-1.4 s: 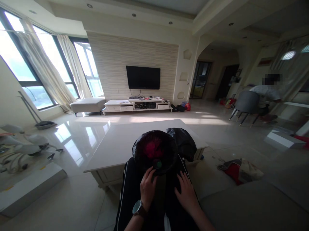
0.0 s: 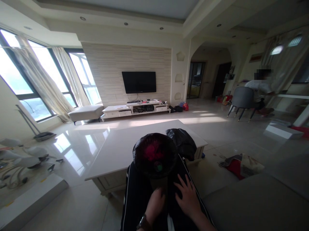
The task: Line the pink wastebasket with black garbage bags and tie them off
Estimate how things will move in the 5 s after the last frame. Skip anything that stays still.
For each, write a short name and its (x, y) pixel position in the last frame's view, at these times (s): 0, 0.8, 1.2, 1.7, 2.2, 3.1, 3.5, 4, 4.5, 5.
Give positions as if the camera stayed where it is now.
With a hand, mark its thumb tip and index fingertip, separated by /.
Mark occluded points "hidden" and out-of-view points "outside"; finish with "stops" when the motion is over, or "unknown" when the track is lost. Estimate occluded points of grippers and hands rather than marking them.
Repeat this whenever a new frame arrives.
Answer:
left hand: (163, 195)/(165, 189) (166, 204)/(168, 201) stops

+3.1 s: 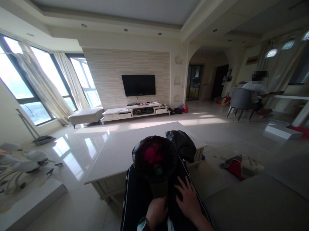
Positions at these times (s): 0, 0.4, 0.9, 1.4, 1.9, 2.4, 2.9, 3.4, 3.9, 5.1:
pink plastic wastebasket: (154, 158) (154, 158) (154, 158) (154, 158) (154, 158) (154, 158) (154, 158) (154, 158) (154, 158) (153, 150)
black garbage bag with red drawstring: (154, 158) (154, 158) (154, 158) (154, 158) (154, 158) (154, 158) (154, 158) (154, 158) (154, 158) (153, 150)
left hand: (167, 206)/(169, 204) (167, 206)/(169, 204) (167, 205)/(169, 204) (167, 205)/(169, 205) (167, 206)/(169, 204) (167, 205)/(169, 205) (167, 206)/(170, 204) (157, 185)/(156, 180) (152, 180)/(151, 179) (142, 165)/(139, 165)
right hand: (179, 195)/(173, 186) (179, 196)/(173, 186) (178, 196)/(173, 186) (178, 195)/(174, 186) (179, 195)/(174, 186) (179, 196)/(174, 186) (179, 195)/(174, 186) (178, 196)/(174, 186) (179, 196)/(174, 186) (169, 155)/(168, 158)

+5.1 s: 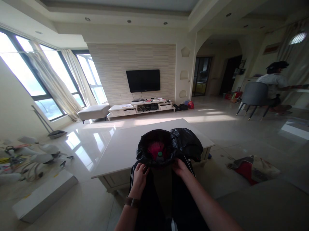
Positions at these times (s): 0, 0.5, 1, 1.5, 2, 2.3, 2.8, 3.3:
pink plastic wastebasket: (157, 151) (157, 158) stops
black garbage bag with red drawstring: (157, 149) (158, 153) (159, 154) (161, 158) (161, 161) (163, 161) (163, 164) (164, 176)
left hand: (146, 164)/(143, 164) (143, 167)/(140, 168) (135, 158)/(130, 155) (141, 162)/(139, 161) (135, 157)/(132, 153) (138, 160)/(137, 159) (128, 164)/(126, 164) (121, 174)/(118, 178)
right hand: (174, 155)/(173, 157) (181, 158)/(184, 158) (181, 149)/(183, 150) (182, 151)/(183, 153) (185, 157)/(185, 155) (188, 160)/(188, 162) (203, 173)/(200, 173) (210, 178)/(216, 186)

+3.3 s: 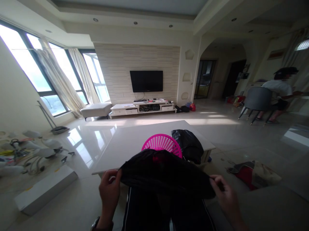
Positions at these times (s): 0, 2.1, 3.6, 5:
black garbage bag with red drawstring: (164, 175) (160, 188) (162, 189) (173, 208)
right hand: (209, 179)/(216, 187) (190, 195)/(193, 205) (191, 199)/(194, 208) outside

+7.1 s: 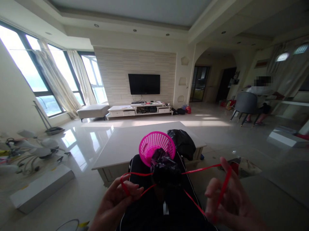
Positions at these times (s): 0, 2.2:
left hand: (129, 197)/(126, 178) outside/(176, 207)
right hand: (216, 200)/(221, 160) (189, 190)/(187, 195)

